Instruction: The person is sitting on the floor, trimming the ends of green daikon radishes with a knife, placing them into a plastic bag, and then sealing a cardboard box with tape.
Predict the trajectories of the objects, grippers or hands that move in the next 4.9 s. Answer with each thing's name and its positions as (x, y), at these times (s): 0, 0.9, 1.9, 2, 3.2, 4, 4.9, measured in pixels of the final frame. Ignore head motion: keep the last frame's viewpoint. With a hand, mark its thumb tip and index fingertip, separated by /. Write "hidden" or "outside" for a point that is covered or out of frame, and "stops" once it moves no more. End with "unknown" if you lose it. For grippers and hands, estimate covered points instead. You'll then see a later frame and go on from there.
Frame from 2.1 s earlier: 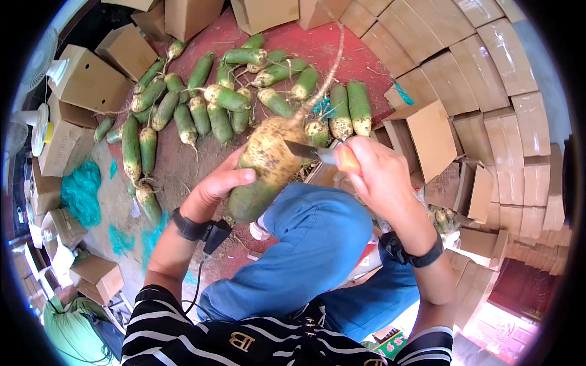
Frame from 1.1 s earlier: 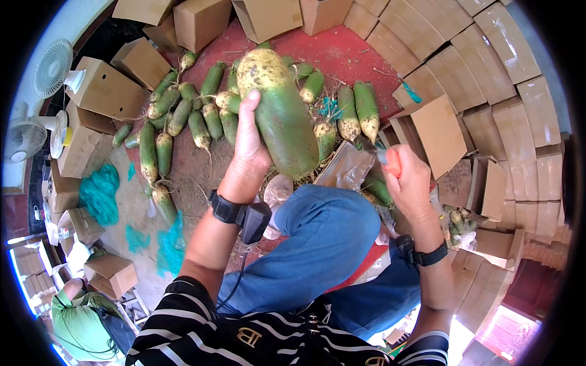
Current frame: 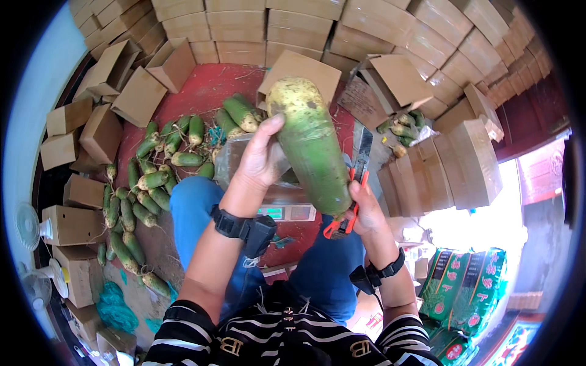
thick green radish with pale speckled end: (309, 146) (375, 151) hidden hidden hidden hidden hidden
orange utility knife: (355, 186) (382, 187) (412, 157) (411, 151) (214, 189) (270, 149) (335, 142)
left hand: (279, 114)/(300, 105) (267, 136)/(270, 131) (162, 219)/(161, 209) (165, 226)/(163, 217) (193, 259)/(189, 257) (203, 265)/(198, 258) (140, 180)/(135, 169)
right hand: (350, 178)/(332, 169) (390, 163)/(377, 166) (405, 142)/(409, 147) (397, 139)/(401, 143) (209, 171)/(210, 189) (272, 118)/(260, 133) (332, 119)/(327, 135)

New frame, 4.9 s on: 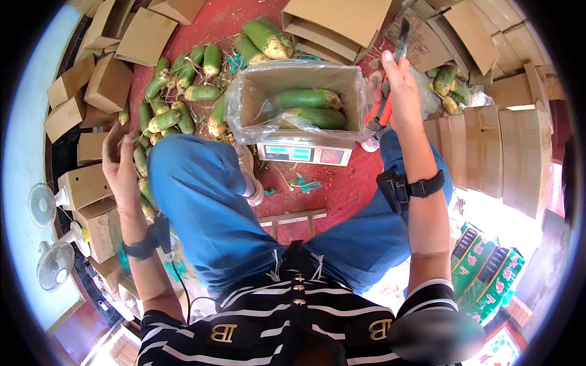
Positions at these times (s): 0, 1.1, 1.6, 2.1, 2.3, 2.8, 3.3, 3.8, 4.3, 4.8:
orange utility knife: (388, 84) (383, 73) (391, 76) (396, 84) (392, 84) (395, 82) (403, 79) (405, 79) (399, 84) (398, 88)
long green radish with dirty tip: (134, 201) (134, 201) (134, 201) (134, 201) (134, 201) (134, 201) (134, 205) (141, 205) (182, 212) (190, 215)
cardboard box lined with plastic bag: (298, 102) (299, 104) (314, 98) (319, 97) (319, 97) (322, 88) (320, 81) (325, 78) (317, 83) (331, 96)
left hand: (129, 139)/(124, 126) (156, 167)/(151, 159) (199, 202)/(194, 198) (220, 211)/(215, 206) (226, 209)/(221, 204) (218, 219)/(213, 218) (171, 221)/(172, 220) (180, 206)/(183, 208) (223, 204)/(230, 208) (199, 207)/(207, 221)
right hand: (387, 53)/(377, 72) (369, 71)/(379, 80) (377, 78)/(391, 82) (381, 83)/(390, 92) (377, 84)/(386, 90) (379, 80)/(388, 82) (386, 77)/(396, 79) (391, 77)/(400, 83) (383, 79)/(392, 88) (383, 83)/(389, 87)

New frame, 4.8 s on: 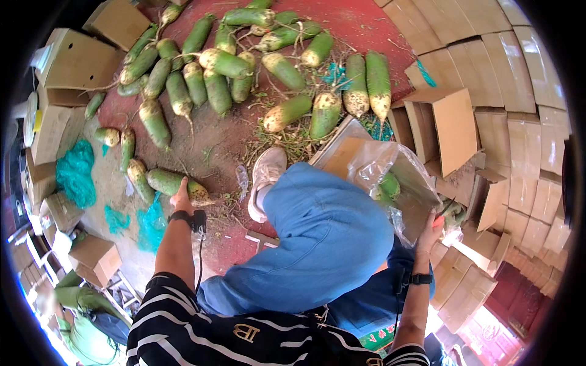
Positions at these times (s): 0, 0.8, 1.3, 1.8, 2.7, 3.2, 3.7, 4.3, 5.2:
orange utility knife: (438, 220) (437, 221) (435, 221) (437, 223) (437, 233) (436, 222) (440, 218) stops
long green radish with dirty tip: (176, 185) (199, 163) (341, 60) (337, 61) (332, 61) stops
long green radish with pale tip: (288, 36) (288, 36) (288, 36) (288, 36) (288, 44) (250, 91) (242, 124) (248, 131) (214, 103)
cardboard box lined with plastic bag: (396, 188) (391, 192) (389, 190) (391, 195) (391, 215) (390, 189) (397, 181) (398, 180) (394, 183)
left hand: (184, 176)/(180, 192) (192, 154)/(205, 155) (348, 60)/(340, 63) (322, 84)/(316, 79) (263, 64)/(255, 66) (241, 124)/(231, 120) (227, 168)/(217, 161) (238, 145)/(223, 139) (178, 82)/(218, 66)

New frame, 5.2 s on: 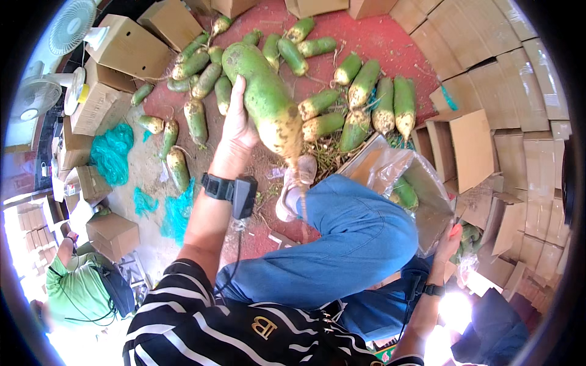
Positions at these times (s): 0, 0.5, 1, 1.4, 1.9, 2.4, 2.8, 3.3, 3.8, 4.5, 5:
orange utility knife: (454, 229) (403, 184) (380, 190) (388, 155) (414, 153) (473, 129) (473, 219) (439, 218) (433, 217) (437, 220) (438, 222)
long green radish with pale tip: (263, 99) (318, 113) (303, 138) (280, 116) (248, 125) (262, 143) (283, 104) (483, 231) (435, 214) (426, 204) (432, 211)
cardboard box lined with plastic bag: (412, 194) (394, 212) (394, 212) (394, 212) (394, 212) (394, 212) (415, 206) (398, 197) (401, 189) (409, 193) (411, 198)
left hand: (237, 77)/(267, 72) (275, 65)/(324, 72) (273, 88)/(321, 91) (236, 91)/(286, 76) (218, 103)/(256, 84) (244, 102)/(282, 98) (251, 85)/(263, 51) (445, 225)/(468, 187) (400, 200)/(422, 183) (392, 195)/(413, 178) (411, 195)/(414, 174)
right hand: (453, 221)/(453, 226) (407, 188)/(422, 184) (387, 182)/(401, 183) (409, 155)/(420, 153) (368, 166)/(385, 145) (465, 96)/(462, 98) (466, 213)/(465, 214) (432, 216)/(431, 219) (429, 213)/(427, 213) (435, 218)/(436, 217) (435, 218)/(436, 218)

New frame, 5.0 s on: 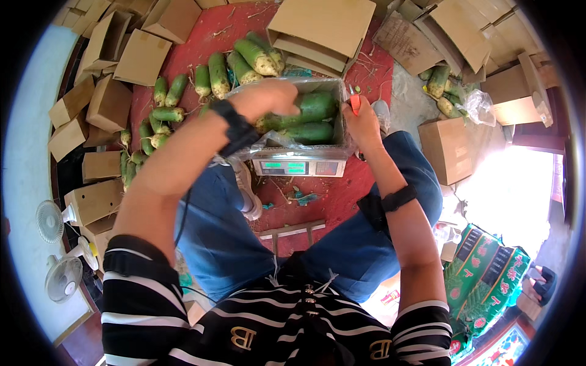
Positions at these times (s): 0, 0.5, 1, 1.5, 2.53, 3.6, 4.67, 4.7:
orange utility knife: (355, 104) (354, 104) (354, 105) (356, 107) (350, 107) (356, 101) (191, 74) (201, 77)
long green radish with pale tip: (298, 110) (293, 109) (294, 109) (283, 110) (286, 111) (270, 81) (133, 177) (130, 176)
cardboard box lined with plastic bag: (291, 117) (284, 118) (283, 116) (283, 115) (283, 116) (289, 123) (227, 133) (227, 133)
left hand: (292, 115)/(280, 97) (284, 126)/(282, 98) (296, 129)/(299, 98) (320, 107)/(323, 94) (320, 118)/(331, 99) (283, 99)/(273, 53) (149, 182)/(118, 154) (147, 183)/(118, 156)
right hand: (344, 105)/(351, 103) (343, 105)/(350, 104) (343, 105)/(350, 107) (345, 106)/(352, 108) (339, 113)/(351, 108) (343, 100)/(353, 99) (197, 85)/(201, 75) (205, 83)/(210, 74)

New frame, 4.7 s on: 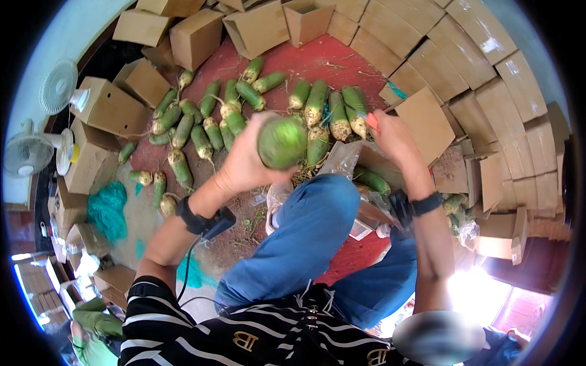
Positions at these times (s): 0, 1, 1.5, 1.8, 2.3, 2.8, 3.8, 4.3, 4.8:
orange utility knife: (370, 120) (413, 192) (411, 188) (412, 188) (429, 196) (424, 205) (411, 319) (342, 345) hidden
long green radish with pale tip: (282, 143) (403, 187) (369, 173) (366, 171) (380, 180) stops
cardboard box lined with plastic bag: (364, 174) (370, 179) (374, 181) (373, 182) (379, 186) (381, 187) (383, 189) (383, 189) (379, 185)
left hand: (293, 164)/(277, 112) (398, 204)/(418, 182) (375, 197)/(390, 181) (377, 190)/(385, 177) (382, 137)/(378, 117) (354, 150)/(340, 136) (351, 172)/(366, 158) (358, 177)/(370, 166) (359, 133)/(345, 120)
right hand: (371, 127)/(376, 123) (406, 186)/(405, 190) (406, 188)/(409, 189) (406, 188)/(410, 189) (424, 188)/(421, 195) (418, 194)/(416, 201) (420, 308)/(413, 307) (353, 343)/(349, 344) (416, 323)/(414, 323)

